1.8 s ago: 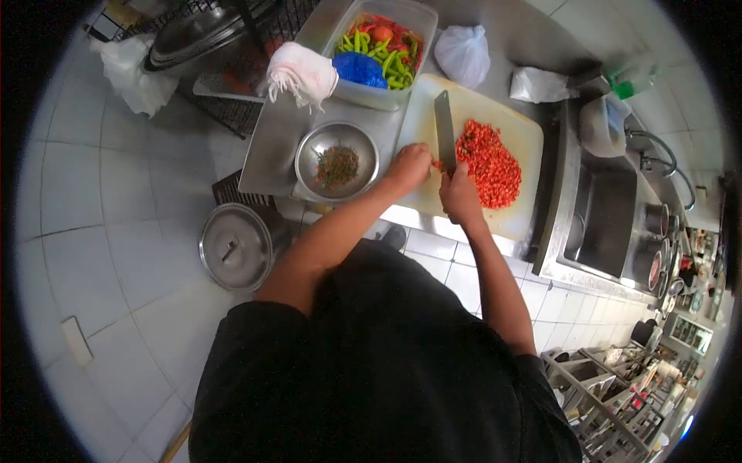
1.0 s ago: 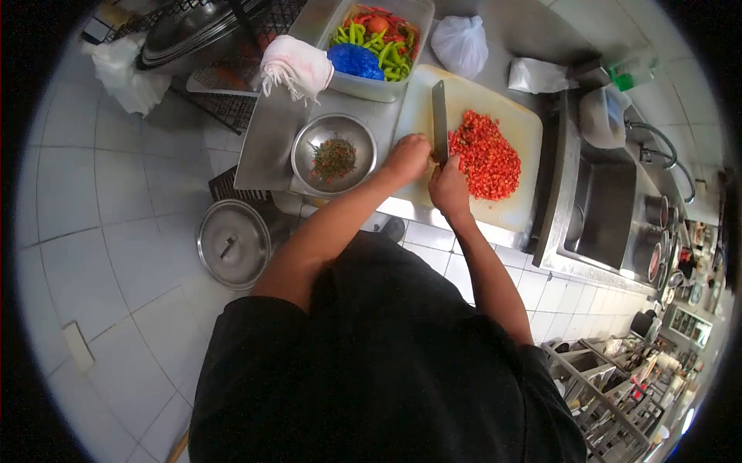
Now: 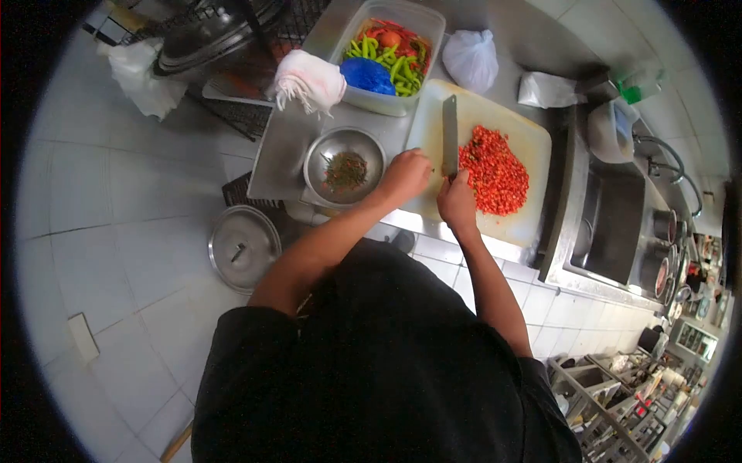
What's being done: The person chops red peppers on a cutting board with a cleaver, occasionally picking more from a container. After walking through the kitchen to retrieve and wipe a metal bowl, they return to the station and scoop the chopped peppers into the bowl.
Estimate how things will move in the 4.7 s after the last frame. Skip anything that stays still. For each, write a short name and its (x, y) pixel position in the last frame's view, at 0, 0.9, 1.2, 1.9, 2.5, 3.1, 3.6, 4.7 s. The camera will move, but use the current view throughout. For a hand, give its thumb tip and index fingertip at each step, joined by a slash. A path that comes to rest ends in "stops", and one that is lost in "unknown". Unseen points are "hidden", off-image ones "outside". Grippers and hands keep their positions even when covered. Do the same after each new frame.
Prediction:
steel cleaver: (450, 138) (450, 138) (447, 140) (453, 142) (461, 149) (462, 156) (463, 153) (455, 140)
curved red chili pepper: hidden hidden hidden hidden hidden (444, 159) (437, 173) (439, 170)
left hand: (425, 168)/(426, 168) (389, 25)/(389, 24) (399, 26)/(387, 25) (393, 24)/(387, 21) (409, 0)/outside (434, 154)/(432, 150) (422, 176)/(421, 171) (422, 174)/(424, 175)
right hand: (447, 179)/(457, 177) (448, 182)/(456, 181) (446, 187)/(453, 187) (448, 192)/(456, 183) (447, 184)/(455, 175) (460, 196)/(469, 197) (461, 193)/(471, 193) (456, 179)/(465, 176)

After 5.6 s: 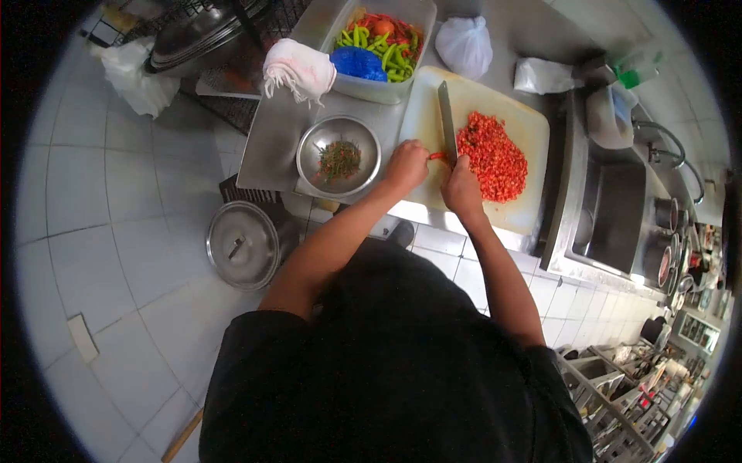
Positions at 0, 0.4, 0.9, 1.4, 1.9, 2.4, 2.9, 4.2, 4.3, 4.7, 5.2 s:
steel cleaver: (448, 124) (451, 125) (448, 126) (447, 124) (448, 125) (445, 123) (446, 124) (450, 131) (456, 134) stops
curved red chili pepper: (436, 156) (439, 156) (440, 155) (442, 155) (441, 155) (438, 154) (388, 153) hidden hidden hidden hidden
dark red chili pepper: hidden hidden hidden hidden hidden hidden hidden hidden hidden outside (432, 157)
left hand: (419, 158)/(423, 159) (423, 155)/(425, 156) (427, 155)/(429, 155) (429, 154)/(431, 154) (429, 154)/(431, 154) (427, 151)/(429, 149) (386, 151)/(383, 148) (395, 10)/(392, 11) (394, 14)/(393, 13) outside (428, 158)/(426, 150)
right hand: (452, 164)/(462, 160) (458, 164)/(465, 160) (450, 167)/(458, 165) (449, 168)/(458, 164) (453, 165)/(461, 162) (444, 163)/(455, 161) (448, 166)/(456, 163) (448, 173)/(458, 175) (452, 176)/(462, 178) stops

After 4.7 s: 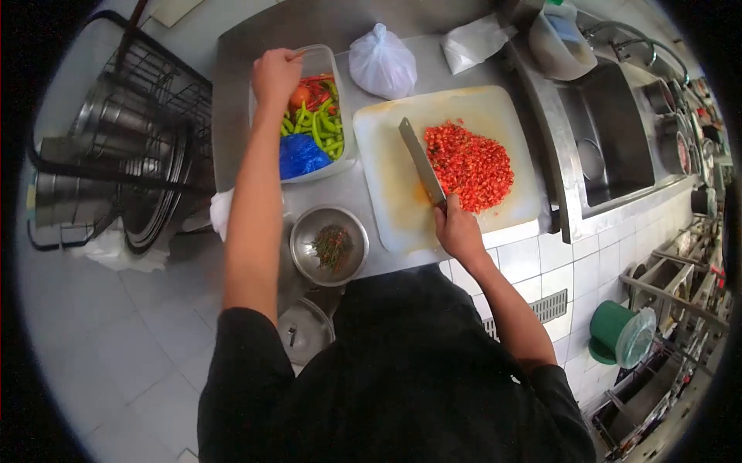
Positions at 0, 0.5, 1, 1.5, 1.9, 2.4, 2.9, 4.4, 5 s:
steel cleaver: (423, 164) (419, 168) (411, 169) (406, 164) stops
dark red chili pepper: (301, 52) (408, 203) (406, 206) (410, 201) (411, 200) stops
left hand: (294, 57)/(292, 56) (405, 207)/(399, 200) (393, 220)/(393, 218) (397, 219)/(398, 213) (400, 219)/(401, 214) (400, 214)/(402, 210) (400, 210)/(401, 211) (406, 208)/(407, 206) (404, 207)/(407, 206)
right hand: (438, 207)/(449, 202) (439, 212)/(449, 205) (433, 209)/(442, 202) (431, 203)/(437, 193) (431, 209)/(438, 199) (433, 208)/(439, 195) (435, 213)/(440, 199) stops

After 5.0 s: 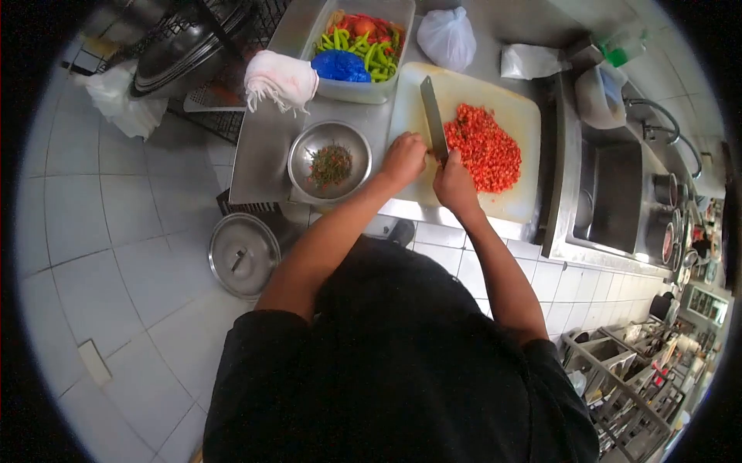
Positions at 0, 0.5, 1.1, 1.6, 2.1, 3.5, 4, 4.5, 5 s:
steel cleaver: (435, 120) (432, 123) (433, 121) (433, 121) (431, 120) (433, 126) (444, 134) (442, 127) (436, 126)
red chili pepper: hidden hidden hidden hidden hidden (411, 41) (424, 159) stops
left hand: (416, 157)/(419, 157) (419, 151)/(421, 153) (419, 150)/(418, 152) (346, 145)/(341, 135) (354, 14)/(354, 12) (388, 26)/(384, 26) (404, 161)/(403, 160) (408, 166)/(408, 165) (410, 167)/(409, 167)

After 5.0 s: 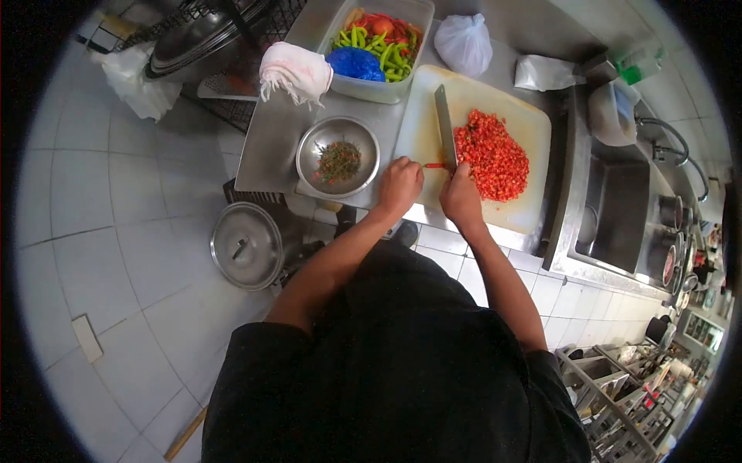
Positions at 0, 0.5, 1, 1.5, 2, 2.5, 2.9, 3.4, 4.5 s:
left hand: (418, 169)/(417, 169) (422, 164)/(421, 165) (426, 163)/(424, 167) (427, 158)/(426, 160) (428, 153)/(428, 156) (430, 159)/(427, 163) (430, 159)/(429, 161) (429, 160)/(429, 161) (385, 48)/(378, 41)

